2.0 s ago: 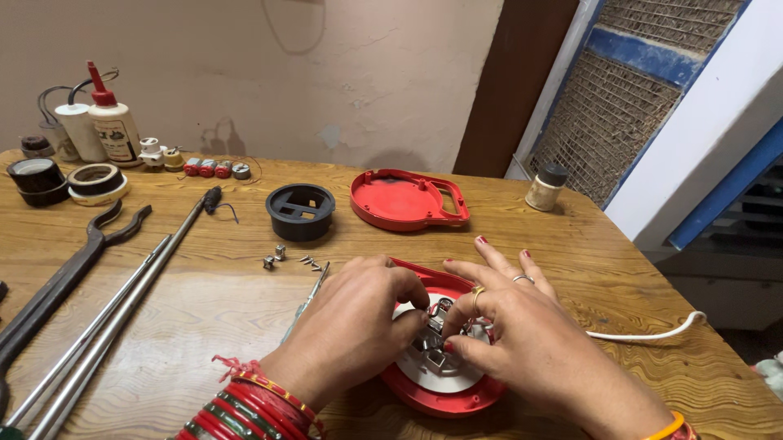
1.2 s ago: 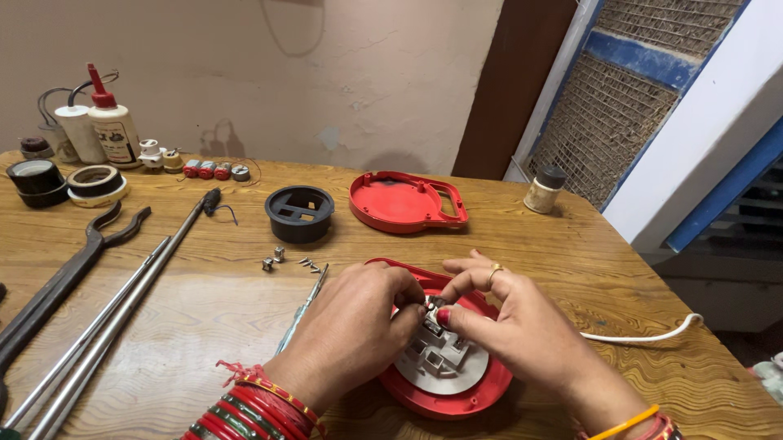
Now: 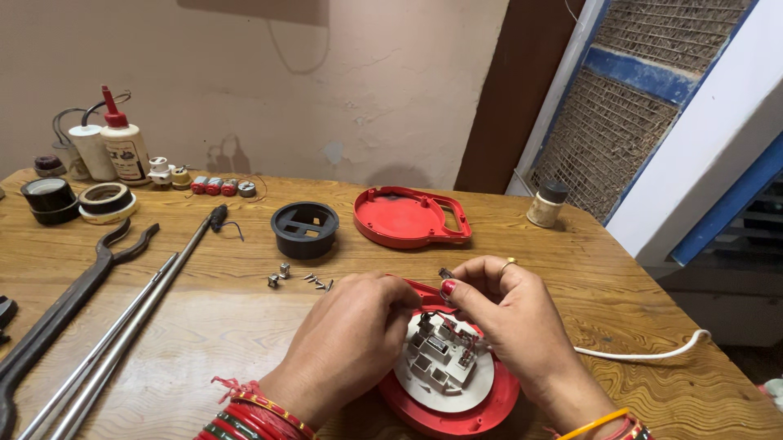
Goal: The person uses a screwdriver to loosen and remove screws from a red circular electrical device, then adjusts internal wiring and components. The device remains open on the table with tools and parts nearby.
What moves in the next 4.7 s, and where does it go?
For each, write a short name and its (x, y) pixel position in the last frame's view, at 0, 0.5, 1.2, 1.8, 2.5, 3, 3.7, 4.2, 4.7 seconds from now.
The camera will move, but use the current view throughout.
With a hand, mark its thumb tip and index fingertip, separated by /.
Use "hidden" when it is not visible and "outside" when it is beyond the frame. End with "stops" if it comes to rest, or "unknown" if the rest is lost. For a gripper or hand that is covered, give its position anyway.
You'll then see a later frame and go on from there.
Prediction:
left hand: (404, 310)/(410, 304) (449, 331)/(443, 295) (417, 312)/(424, 299) (383, 303)/(395, 295) (396, 310)/(400, 281) (442, 315)/(410, 293) (416, 287)/(413, 278) (418, 305)/(410, 258) (407, 306)/(406, 260)
right hand: (452, 285)/(447, 284) (441, 293)/(440, 289) (442, 312)/(442, 313) (447, 308)/(446, 313) (451, 305)/(445, 309) (454, 302)/(449, 306) (452, 306)/(450, 311) (446, 306)/(449, 308) (464, 299)/(459, 295)

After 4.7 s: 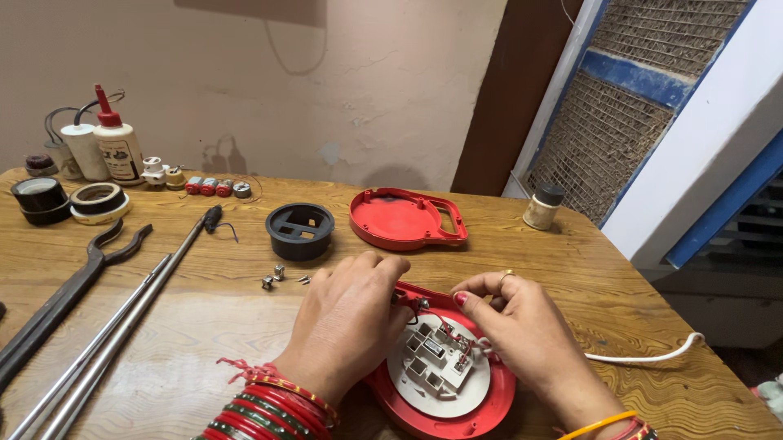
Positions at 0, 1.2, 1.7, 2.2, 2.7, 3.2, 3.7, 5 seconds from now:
red round extension reel base with white socket plate: (436, 362) (437, 339) (447, 318) (444, 338) (445, 358) (441, 355) (450, 365) (438, 356)
small clear tester screwdriver: (298, 341) (298, 341) (298, 341) (343, 305) (381, 279) (398, 262) (414, 264) (390, 293)
left hand: (403, 310)/(403, 263) (349, 284)/(344, 268) (352, 288)/(341, 273) (328, 321)/(319, 306) (362, 292)/(357, 279) (378, 265)/(373, 256) (399, 261)/(392, 242) (375, 274)/(372, 236)
right hand: (461, 302)/(456, 299) (460, 294)/(465, 286) (452, 275)/(455, 266) (460, 290)/(463, 281) (453, 275)/(458, 269) (449, 279)/(450, 273) (461, 283)/(457, 279) (450, 294)/(454, 288)

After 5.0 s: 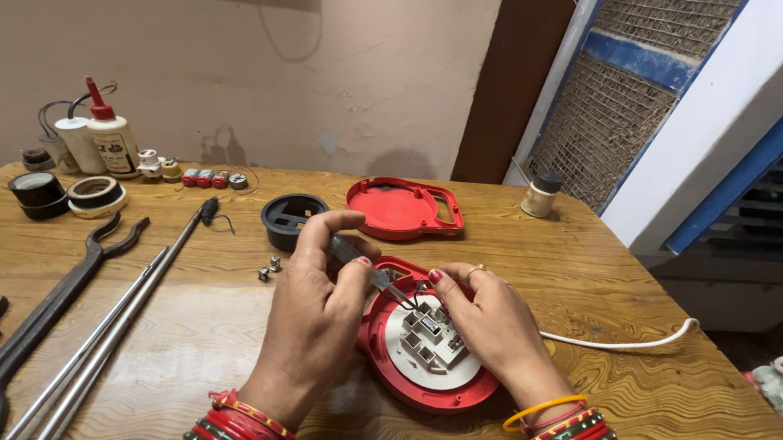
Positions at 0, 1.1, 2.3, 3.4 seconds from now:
small clear tester screwdriver: (369, 271) (383, 270) (380, 275) (354, 258)
left hand: (362, 256)/(358, 219) (376, 251)/(369, 219) (366, 248)/(355, 222) (348, 234)/(327, 206)
right hand: (440, 276)/(445, 271) (441, 277)/(447, 273) (442, 278)/(448, 274) (454, 268)/(458, 272)

